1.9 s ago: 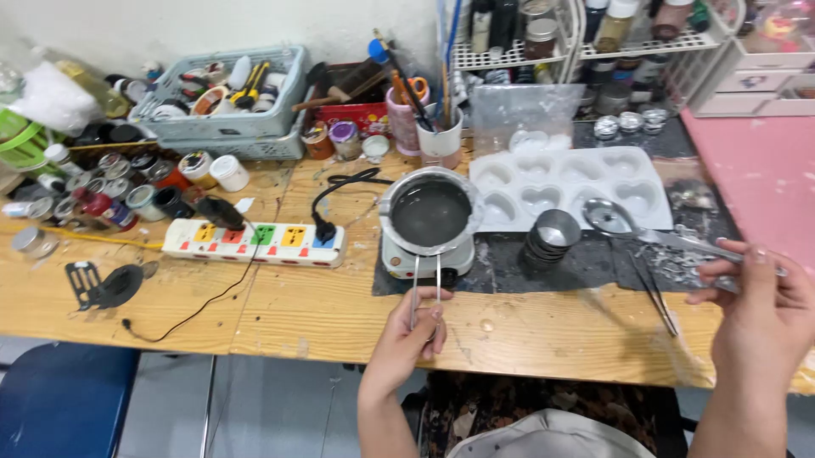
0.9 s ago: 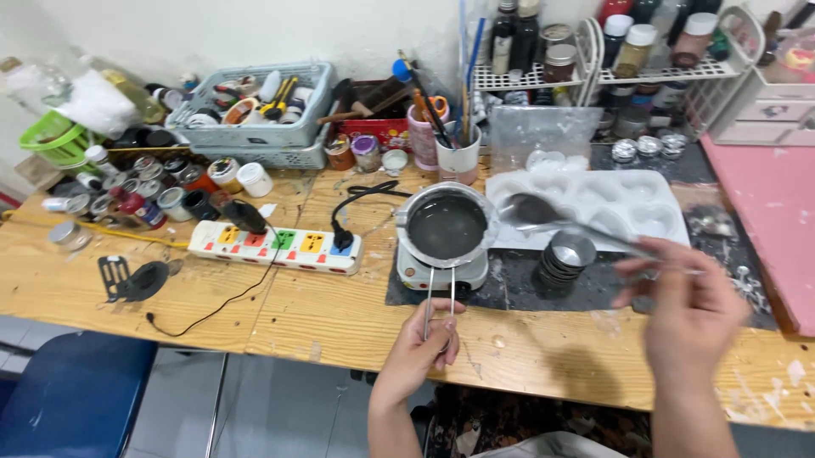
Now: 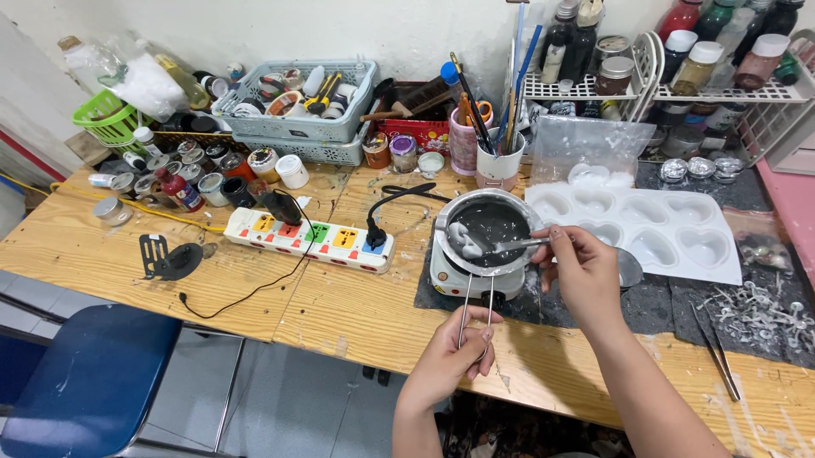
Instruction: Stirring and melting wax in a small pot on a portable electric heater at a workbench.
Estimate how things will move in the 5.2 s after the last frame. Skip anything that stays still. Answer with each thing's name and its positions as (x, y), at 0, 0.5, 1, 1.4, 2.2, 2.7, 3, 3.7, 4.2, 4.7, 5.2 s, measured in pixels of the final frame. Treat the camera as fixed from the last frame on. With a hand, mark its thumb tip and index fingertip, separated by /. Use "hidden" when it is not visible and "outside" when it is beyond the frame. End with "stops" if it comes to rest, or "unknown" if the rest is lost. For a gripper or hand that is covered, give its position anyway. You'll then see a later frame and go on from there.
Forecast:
metal spoon: (516, 244) (522, 229) (526, 253) (519, 244) (522, 241) (518, 240) (524, 225) (518, 248) (526, 221) (519, 248) (528, 233)
right hand: (554, 230)/(535, 237) (553, 229)/(540, 221) (550, 240)/(537, 245) (562, 230)/(540, 237) (544, 241)/(533, 239) (567, 230)/(547, 232) (548, 239)/(540, 233) (564, 234)/(543, 241) (548, 234)/(539, 224) (551, 242)/(534, 242) (563, 231)/(548, 228)

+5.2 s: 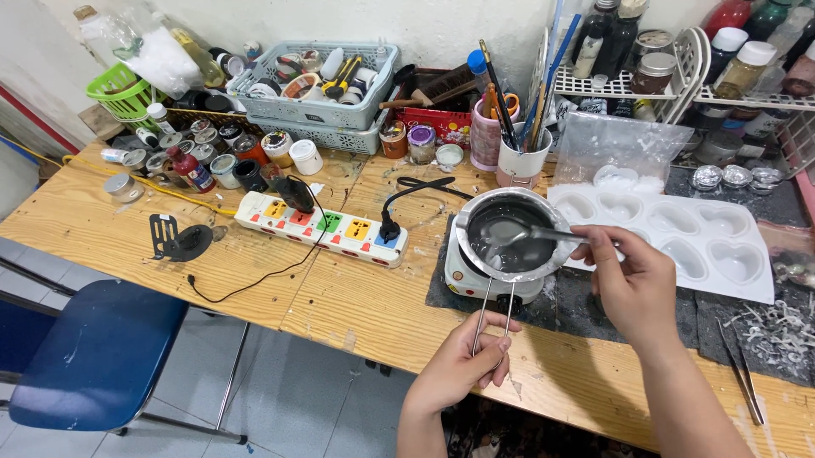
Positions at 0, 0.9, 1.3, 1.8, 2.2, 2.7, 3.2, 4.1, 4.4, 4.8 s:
metal spoon: (554, 234) (544, 254) (554, 225) (543, 254) (558, 230) (547, 255) (548, 247) (551, 266) (549, 235) (533, 214)
left hand: (508, 340)/(517, 330) (508, 343)/(517, 334) (508, 343)/(517, 334) (508, 344)/(517, 335) (505, 344)/(514, 336) (506, 346)/(516, 336) (509, 346)/(517, 335) (509, 346)/(519, 333) (511, 342)/(520, 329) (502, 338)/(490, 296)
right hand: (593, 234)/(576, 229) (597, 245)/(572, 248) (576, 248)/(568, 235) (578, 243)/(558, 249) (601, 229)/(583, 229) (579, 249)/(563, 246) (602, 234)/(578, 240) (572, 247)/(560, 250) (580, 233)/(567, 230) (537, 198)/(546, 201)

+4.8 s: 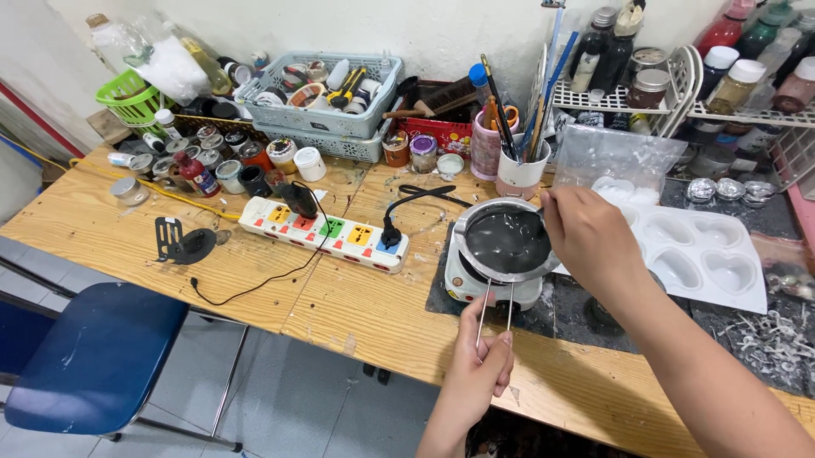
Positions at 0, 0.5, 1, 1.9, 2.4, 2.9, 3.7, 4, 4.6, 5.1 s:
metal spoon: (540, 216) (501, 207) (484, 226) (557, 230) (559, 225) (594, 222) (617, 216) (626, 226) (624, 230) (599, 245)
left hand: (509, 337)/(497, 297) (500, 342)/(504, 302) (498, 342)/(506, 306) (483, 334)/(483, 326) (481, 331)/(488, 314) (488, 314)/(518, 329) stops
right hand: (544, 201)/(552, 204) (505, 185)/(507, 188) (507, 215)/(497, 211) (574, 221)/(567, 214) (585, 226)/(581, 218) (627, 247)/(620, 233) (661, 213)/(651, 217) (676, 223)/(664, 228) (670, 232)/(660, 234) (649, 239)/(632, 245)

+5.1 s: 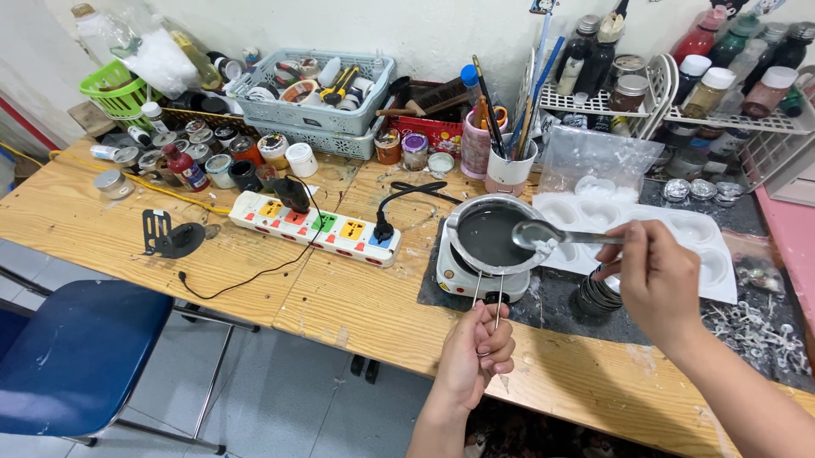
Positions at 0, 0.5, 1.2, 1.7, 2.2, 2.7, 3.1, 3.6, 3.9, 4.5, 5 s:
metal spoon: (582, 237) (573, 227) (561, 270) (569, 291) (552, 278) (615, 263) (617, 259) (615, 239) (612, 251) (622, 226) (644, 207)
right hand: (629, 230)/(613, 237) (604, 254)/(595, 238) (582, 324)/(581, 299) (594, 341)/(599, 324) (572, 330)/(575, 313) (658, 268)/(654, 262) (662, 255)/(643, 253) (656, 230)/(638, 230) (661, 239)/(641, 239) (677, 218)/(656, 218) (670, 191)/(665, 203)

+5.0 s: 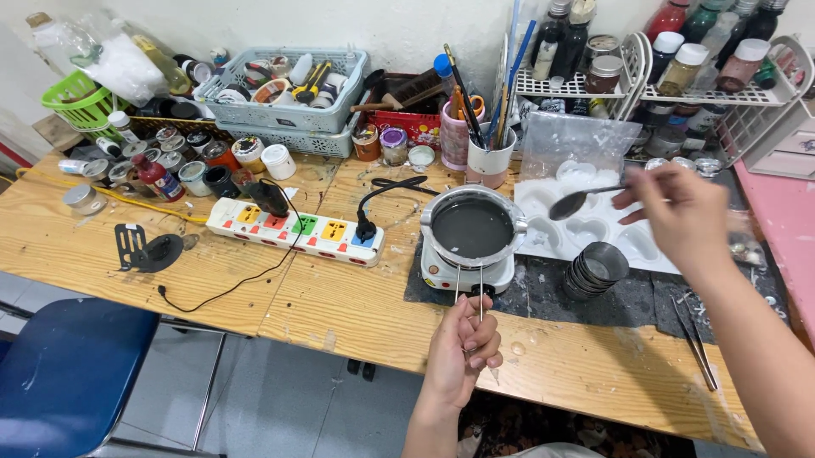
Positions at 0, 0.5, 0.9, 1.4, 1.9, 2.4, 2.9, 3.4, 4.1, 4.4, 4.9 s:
metal spoon: (614, 188) (553, 217) (564, 213) (588, 206) (546, 194) (551, 211) (554, 218) (496, 197) (509, 229) (501, 210) (460, 197)
right hand: (638, 172)/(633, 183) (557, 223)/(559, 216) (574, 193)/(574, 205) (617, 180)/(609, 194) (575, 179)/(568, 187) (581, 203)/(570, 208) (589, 215)/(579, 217) (522, 217)/(513, 199) (527, 219)/(525, 218) (503, 192)/(517, 198) (447, 164)/(465, 172)

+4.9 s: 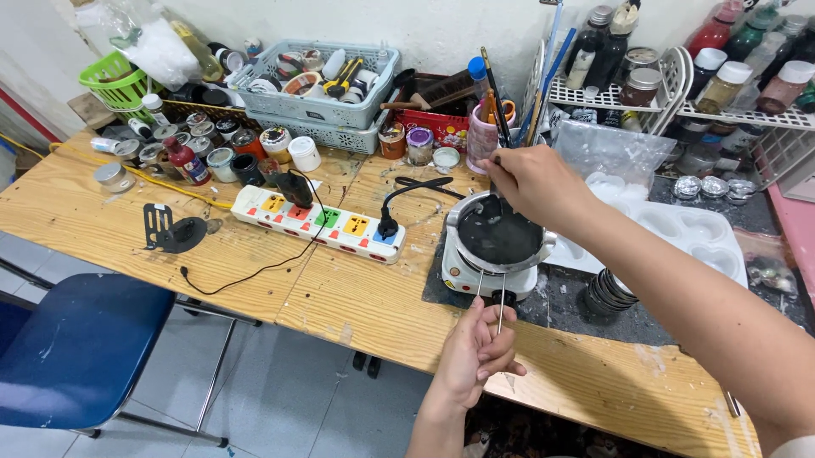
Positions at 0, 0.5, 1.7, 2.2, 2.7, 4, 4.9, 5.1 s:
metal spoon: (494, 200) (473, 221) (539, 213) (540, 210) (539, 236) (539, 244) (548, 257) (539, 254)
left hand: (474, 297)/(513, 321) (475, 298)/(513, 328) (478, 296)/(518, 325) (480, 297)/(519, 325) (480, 299)/(521, 327) (473, 300)/(500, 334) stops
right hand: (484, 165)/(501, 174) (476, 211)/(470, 206) (546, 202)/(546, 201) (559, 199)/(557, 199) (565, 213)/(546, 229) (581, 227)/(560, 236) (568, 246)/(559, 251) (576, 242)/(557, 250)

